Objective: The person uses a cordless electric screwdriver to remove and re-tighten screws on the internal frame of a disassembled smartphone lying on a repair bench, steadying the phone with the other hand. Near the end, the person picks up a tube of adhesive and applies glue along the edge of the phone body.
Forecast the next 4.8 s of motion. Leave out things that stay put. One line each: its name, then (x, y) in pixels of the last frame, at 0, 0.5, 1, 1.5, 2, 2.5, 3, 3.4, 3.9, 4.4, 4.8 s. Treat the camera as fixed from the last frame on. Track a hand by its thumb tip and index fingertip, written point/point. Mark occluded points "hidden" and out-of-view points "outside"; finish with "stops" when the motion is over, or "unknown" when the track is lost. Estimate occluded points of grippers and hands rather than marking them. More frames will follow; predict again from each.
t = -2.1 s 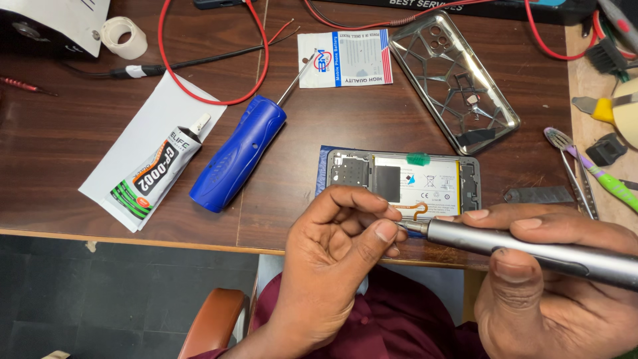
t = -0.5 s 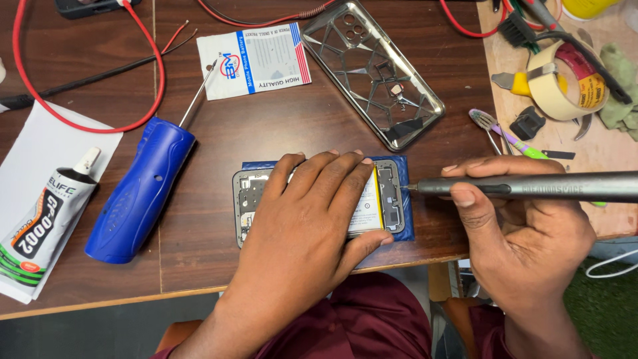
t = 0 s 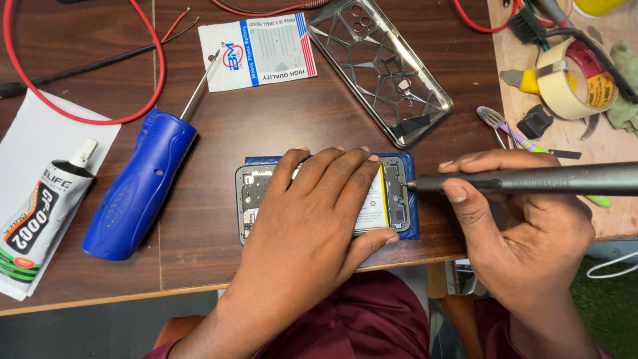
silver electric screwdriver: (528, 182) (529, 159) (526, 153) (539, 158) (568, 78) (561, 76) (541, 148) (542, 157) (538, 161) (538, 167) (533, 164)
left hand: (395, 239)/(367, 157) (394, 241)/(368, 159) (396, 243)/(367, 160) (393, 241)/(370, 159) (394, 239)/(368, 159) (390, 201)/(371, 143) (401, 179)/(396, 160) (396, 183)/(399, 162) (388, 186)/(398, 155) (395, 189)/(406, 160) (403, 198)/(413, 166)
right hand: (451, 181)/(471, 164) (440, 174)/(454, 157) (439, 170)/(453, 154) (438, 176)/(452, 158) (479, 85)/(492, 68) (474, 85)/(482, 70) (514, 151)/(502, 140) (514, 160)/(506, 147) (511, 159)/(503, 146) (520, 167)/(508, 153) (515, 169)/(489, 161)

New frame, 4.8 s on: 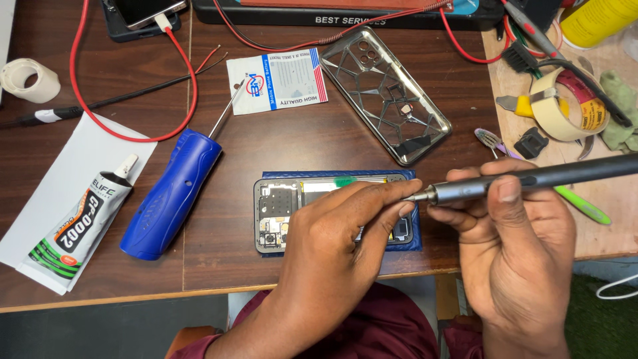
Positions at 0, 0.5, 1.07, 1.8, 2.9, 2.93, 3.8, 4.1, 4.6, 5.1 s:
silver electric screwdriver: (528, 179) (534, 182) (515, 179) (512, 146) (511, 134) (511, 135) (511, 184) (509, 195) (506, 199) (505, 193)
left hand: (406, 209)/(415, 180) (362, 215)/(372, 197) (362, 230)/(376, 204) (363, 231)/(377, 203) (378, 213)/(371, 202) (379, 212)/(370, 203) (384, 212)/(364, 211) (381, 213)/(366, 211) stops
right hand: (512, 184)/(487, 177) (522, 179)/(520, 172) (448, 178)/(465, 160) (426, 173)/(436, 155) (422, 169)/(430, 151) (422, 170)/(430, 152) (475, 186)/(472, 177) (462, 199)/(465, 188) (453, 198)/(461, 191) (450, 198)/(453, 188)

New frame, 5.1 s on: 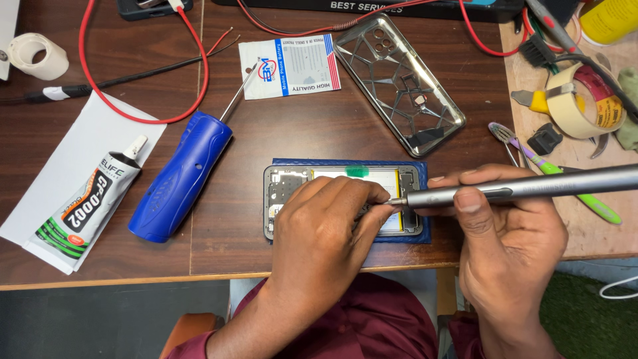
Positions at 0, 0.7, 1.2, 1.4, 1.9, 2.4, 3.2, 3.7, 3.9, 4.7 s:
silver electric screwdriver: (520, 188) (533, 249) (528, 243) (525, 249) (519, 233) (521, 234) (520, 238) (521, 224) (522, 213) (514, 212)
right hand: (464, 192)/(466, 182) (482, 237)/(503, 229) (463, 236)/(484, 219) (454, 238)/(476, 219) (441, 235)/(456, 217) (441, 234)/(457, 216) (437, 235)/(453, 223) (446, 227)/(465, 215) (491, 207)/(513, 200) (457, 204)/(478, 194)

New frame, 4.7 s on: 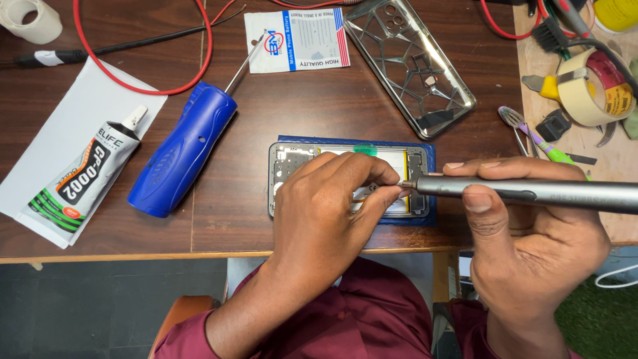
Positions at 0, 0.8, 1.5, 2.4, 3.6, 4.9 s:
silver electric screwdriver: (526, 191) (529, 190) (542, 200) (534, 192) (535, 173) (586, 147)
right hand: (467, 183)/(488, 174) (480, 184)/(501, 178) (485, 192)/(507, 179) (477, 188)/(498, 173) (458, 182)/(477, 164) (467, 172)/(480, 151)

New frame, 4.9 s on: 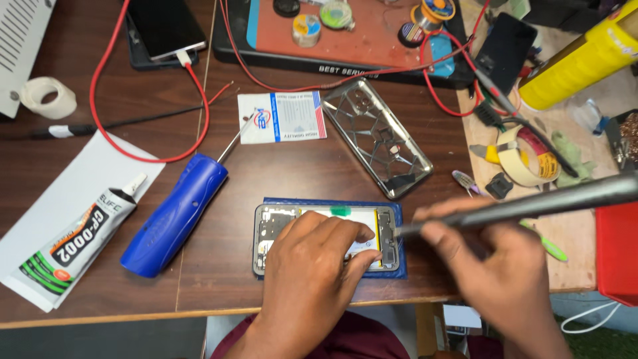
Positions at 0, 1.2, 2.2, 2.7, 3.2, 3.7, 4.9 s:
silver electric screwdriver: (523, 208) (505, 202) (498, 219) (496, 220) (499, 275) (494, 277) (491, 267)
left hand: (376, 258)/(363, 238) (381, 231)/(367, 200) (375, 232)/(369, 224) (368, 221)/(365, 219) (380, 246)/(379, 239) (379, 245)/(377, 238) (378, 242)/(375, 234)
right hand: (432, 228)/(441, 210) (476, 203)/(468, 188) (461, 220)/(458, 208) (466, 223)/(461, 213) (453, 272)/(462, 256) (436, 275)/(447, 254) (428, 275)/(435, 255)

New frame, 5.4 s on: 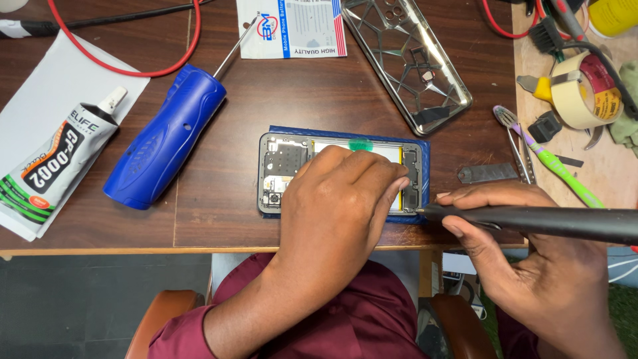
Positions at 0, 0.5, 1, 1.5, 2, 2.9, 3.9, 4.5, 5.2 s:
silver electric screwdriver: (530, 220) (540, 193) (530, 191) (527, 199) (527, 201) (537, 153) (530, 110) (527, 112) (615, 67)
left hand: (402, 183)/(400, 176) (400, 185)/(398, 173) (400, 188)/(394, 179) (396, 191)/(393, 179) (395, 190)/(394, 180) (400, 208)/(397, 155) (403, 206)/(398, 156) (403, 208)/(397, 158) (394, 220)/(381, 157)
right hand: (449, 222)/(464, 201) (515, 186)/(528, 179) (489, 181)/(506, 176) (471, 190)/(491, 179) (471, 188)/(494, 177) (474, 148)/(496, 129) (448, 132)/(461, 118) (449, 132)/(461, 118) (551, 69)/(561, 58)

